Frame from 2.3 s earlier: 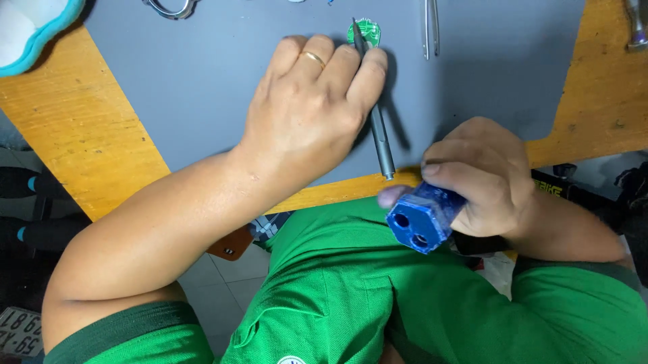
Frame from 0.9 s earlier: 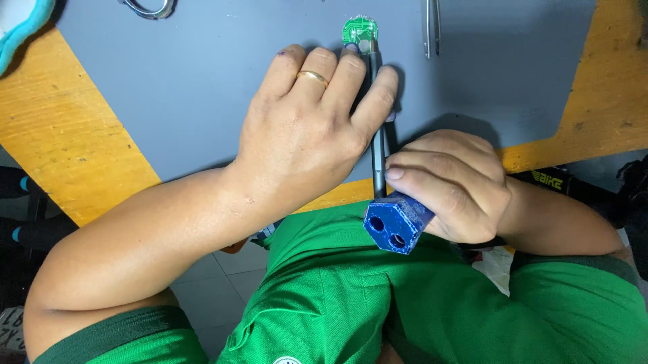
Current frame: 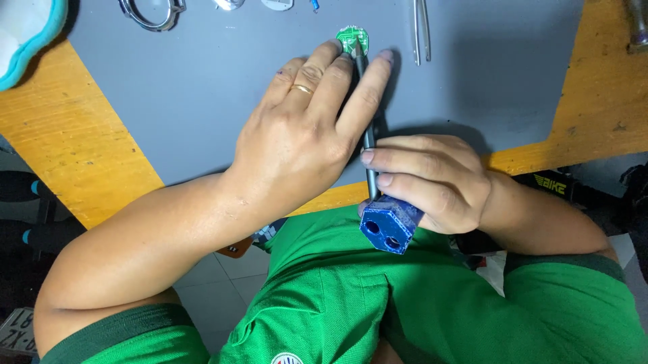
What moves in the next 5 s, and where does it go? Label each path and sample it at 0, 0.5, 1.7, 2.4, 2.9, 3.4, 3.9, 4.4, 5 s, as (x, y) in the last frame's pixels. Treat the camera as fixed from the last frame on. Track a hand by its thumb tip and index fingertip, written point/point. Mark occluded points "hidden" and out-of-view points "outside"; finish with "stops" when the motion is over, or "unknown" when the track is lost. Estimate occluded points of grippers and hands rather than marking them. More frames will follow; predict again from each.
small round green circuit board: (352, 41) (352, 40) (350, 42) (348, 41) (349, 41) (349, 51) (347, 71) (350, 66) (350, 59)
gray precision screwdriver: (367, 123) (367, 122) (368, 123) (368, 122) (367, 122) (375, 133) (376, 149) (374, 146) (375, 139)
blue metal tool with hexagonal end: (395, 219) (394, 222) (399, 221) (400, 223) (401, 221) (414, 219) (405, 228) (418, 240) (409, 236)
left hand: (350, 96)/(379, 60) (365, 96)/(376, 59) (366, 94)/(373, 59) (360, 91)/(374, 59) (356, 88)/(373, 60) (366, 108)/(370, 73) (380, 113)/(363, 92) (384, 127)/(379, 91) (361, 108)/(381, 83)
right hand: (370, 212)/(386, 177) (369, 209)/(387, 179) (364, 212)/(392, 178) (365, 214)/(392, 179) (362, 214)/(394, 178) (370, 219)/(401, 176) (392, 265)/(427, 236) (386, 250)/(412, 202) (368, 242)/(397, 201)

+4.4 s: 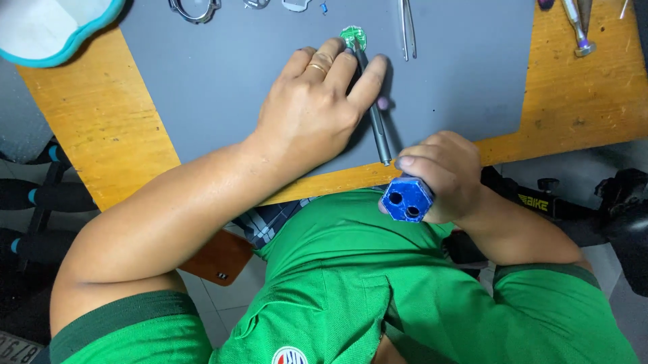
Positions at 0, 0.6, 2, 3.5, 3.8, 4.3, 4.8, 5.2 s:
small round green circuit board: (353, 38) (354, 32) (353, 32) (357, 27) stops
gray precision screwdriver: (373, 106) (374, 98) (375, 96) (376, 96) (375, 96) (375, 97) (373, 86) (373, 94)
blue metal tool with hexagonal end: (411, 195) (403, 183) (434, 183) (397, 182) (399, 184) (416, 198) (424, 201) (416, 187)
left hand: (380, 89)/(376, 59) (362, 71)/(378, 52) (383, 72)/(372, 54) (389, 76)/(372, 50) (384, 75)/(373, 52) (375, 67)/(373, 50) (361, 64)/(373, 45) (381, 76)/(372, 52)
right hand: (383, 207)/(404, 162) (368, 195)/(392, 150) (393, 197)/(425, 147) (381, 178)/(389, 147) (378, 189)/(391, 149) (382, 209)/(412, 166) (422, 176)/(418, 161) (384, 201)/(410, 147)

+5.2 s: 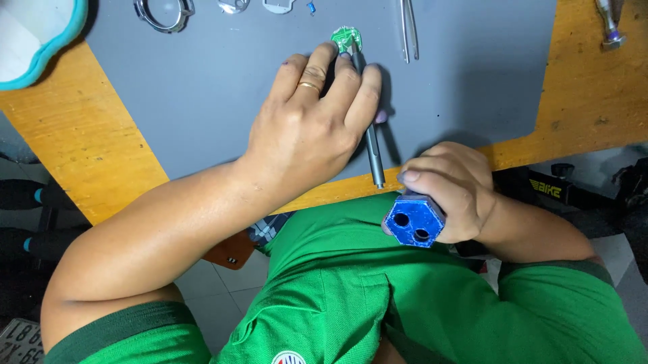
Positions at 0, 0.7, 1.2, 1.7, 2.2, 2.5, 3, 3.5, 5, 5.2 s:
small round green circuit board: (346, 39) (345, 40) (344, 41) (344, 46) (343, 42) (344, 44) (345, 47) outside (356, 0) (367, 9)
gray precision screwdriver: (369, 117) (366, 116) (362, 114) (362, 102) (366, 110) (366, 113) outside outside outside outside
blue metal tool with hexagonal end: (417, 215) (408, 212) (410, 257) (380, 198) (429, 215) (387, 213) (599, 24) outside (614, 19) (630, 28)
left hand: (376, 98)/(367, 68) (356, 86)/(365, 66) (352, 84)/(364, 65) (343, 80)/(360, 63) (340, 93)/(373, 74) (346, 92)/(374, 65) (330, 54)/(322, 47) outside/(359, 2) (352, 5)/outside (350, 19)/(363, 1)
right hand: (383, 228)/(411, 172) (383, 222)/(399, 171) (375, 261)/(400, 214) (365, 209)/(384, 170) (368, 192)/(422, 175) (381, 180)/(364, 167) outside outside outside (571, 13)/outside

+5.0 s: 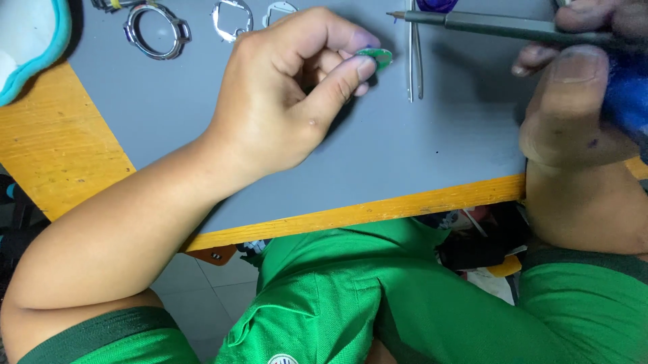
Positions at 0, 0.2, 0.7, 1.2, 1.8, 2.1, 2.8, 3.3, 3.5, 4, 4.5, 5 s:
small round green circuit board: (374, 59) (385, 70) (360, 73) (364, 69) (365, 71) (365, 71) (364, 72) (366, 70) (367, 71) stops
gray precision screwdriver: (511, 27) (512, 33) (458, 97) (443, 111) (428, 115) (424, 120) (418, 111) (414, 117) (412, 118) (409, 123) (400, 126) (404, 126)
blue metal tool with hexagonal end: (628, 99) (643, 112) (579, 195) (539, 211) (501, 220) (496, 226) (484, 220) (466, 229) (459, 232) (434, 239) (430, 239) (427, 239)
left hand: (369, 62)/(367, 53) (367, 79)/(382, 60) (365, 151)/(371, 105) (374, 142)/(366, 94) (370, 134)/(363, 88) (370, 134)/(363, 91) (376, 142)/(365, 92) (380, 139)/(367, 93) (380, 137)/(368, 95) (382, 138)/(369, 96) (383, 139)/(366, 97) (363, 124)/(378, 116)
right hand: (576, 57)/(593, 21) (586, 84)/(625, 39) (499, 148)/(533, 120) (472, 160)/(503, 149) (443, 185)/(463, 163) (438, 187)/(459, 172) (432, 182)/(445, 167) (428, 187)/(434, 175) (422, 188)/(427, 178) (418, 184)/(416, 190) (414, 189)/(410, 194) (408, 189)/(408, 189)

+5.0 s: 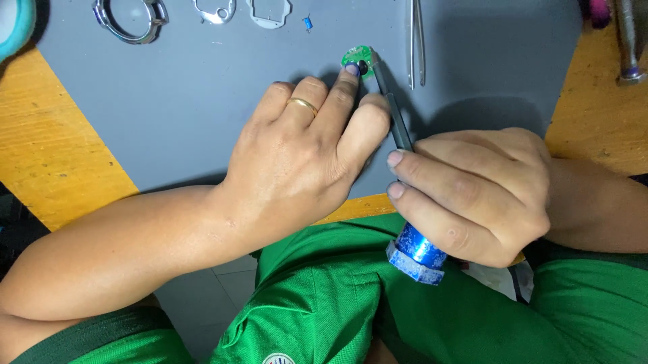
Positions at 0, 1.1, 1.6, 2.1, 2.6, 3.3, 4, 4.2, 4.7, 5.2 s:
small round green circuit board: (357, 61) (354, 60) (351, 62) (349, 57) (348, 54) (348, 52) (357, 54) (353, 66) (352, 84) (357, 88)
gray precision screwdriver: (396, 120) (390, 137) (382, 143) (381, 135) (383, 133) (386, 127) (457, 77) (478, 52) (534, 29) (541, 35)
blue metal tool with hexagonal end: (420, 249) (412, 259) (401, 270) (405, 259) (406, 259) (414, 257) (583, 181) (589, 129) outside (634, 58)
left hand: (351, 118)/(368, 108) (358, 106)/(386, 77) (352, 121)/(387, 84) (352, 120)/(386, 77) (351, 114)/(387, 77) (348, 111)/(387, 74) (347, 67)/(332, 45) (346, 81)/(340, 55) (336, 103)/(338, 72) (339, 101)/(345, 73)
right hand: (401, 192)/(401, 192) (389, 202)/(388, 197) (379, 210)/(379, 207) (388, 209)/(383, 203) (388, 208)/(383, 202) (393, 202)/(390, 199) (532, 193)/(515, 110) (550, 99)/(547, 35) (608, 22)/outside (626, 24)/outside

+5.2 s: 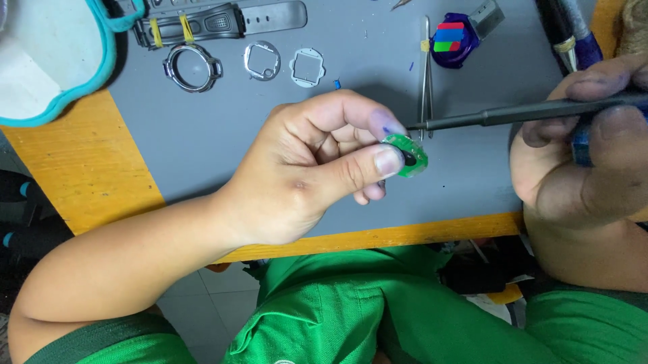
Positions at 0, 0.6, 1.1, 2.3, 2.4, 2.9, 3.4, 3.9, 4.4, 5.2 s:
small round green circuit board: (405, 156) (392, 137) (387, 118) (384, 124) (384, 124) (385, 129) (388, 137) (387, 137) (391, 130) (392, 126)
gray precision screwdriver: (537, 111) (521, 123) (454, 162) (416, 193) (421, 194) (415, 208) (415, 214) (406, 200) (420, 209) (417, 203)
blue metal tool with hexagonal end: (607, 136) (635, 179) (520, 263) (429, 290) (428, 292) (452, 319) (445, 296) (457, 350) (432, 320) outside
left hand: (388, 161)/(393, 141) (386, 144)/(380, 141) (381, 131)/(370, 110) (400, 185)/(429, 154) (399, 189)/(428, 156) (401, 195)/(423, 174) (401, 196)/(422, 179) (389, 186)/(417, 169) (408, 195)/(428, 181) (397, 179)/(421, 176)
right hand: (601, 111)/(620, 92) (577, 152)/(626, 123) (457, 207)/(490, 205) (414, 233)/(413, 234) (416, 239)/(413, 235) (412, 276)/(432, 272) (433, 297)/(457, 264) (434, 329)/(460, 285) (429, 306)/(430, 287) outside

